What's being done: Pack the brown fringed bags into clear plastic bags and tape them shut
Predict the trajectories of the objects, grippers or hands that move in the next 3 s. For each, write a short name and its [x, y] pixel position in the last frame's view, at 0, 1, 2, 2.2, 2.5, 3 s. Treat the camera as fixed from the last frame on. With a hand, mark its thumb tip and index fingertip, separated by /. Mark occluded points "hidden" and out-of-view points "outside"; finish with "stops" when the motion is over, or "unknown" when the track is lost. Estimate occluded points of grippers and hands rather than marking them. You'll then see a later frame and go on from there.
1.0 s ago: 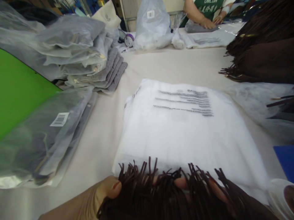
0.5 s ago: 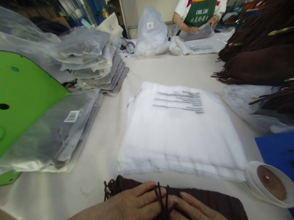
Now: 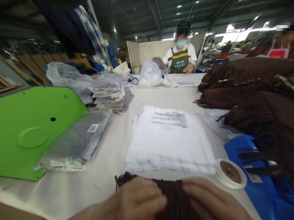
brown fringed bag: [174, 199] [168, 195] stops
clear plastic bag with printed text: [169, 137] [166, 137] [167, 136] [167, 136] [164, 135] [162, 138]
left hand: [150, 208]/[166, 197] [154, 141]/[152, 143] [160, 139]/[157, 141] unknown
right hand: [197, 209]/[182, 195] [169, 148]/[171, 146] [170, 141]/[178, 145] [174, 144]/[177, 149] [195, 147]/[187, 148] [202, 159]/[205, 154]

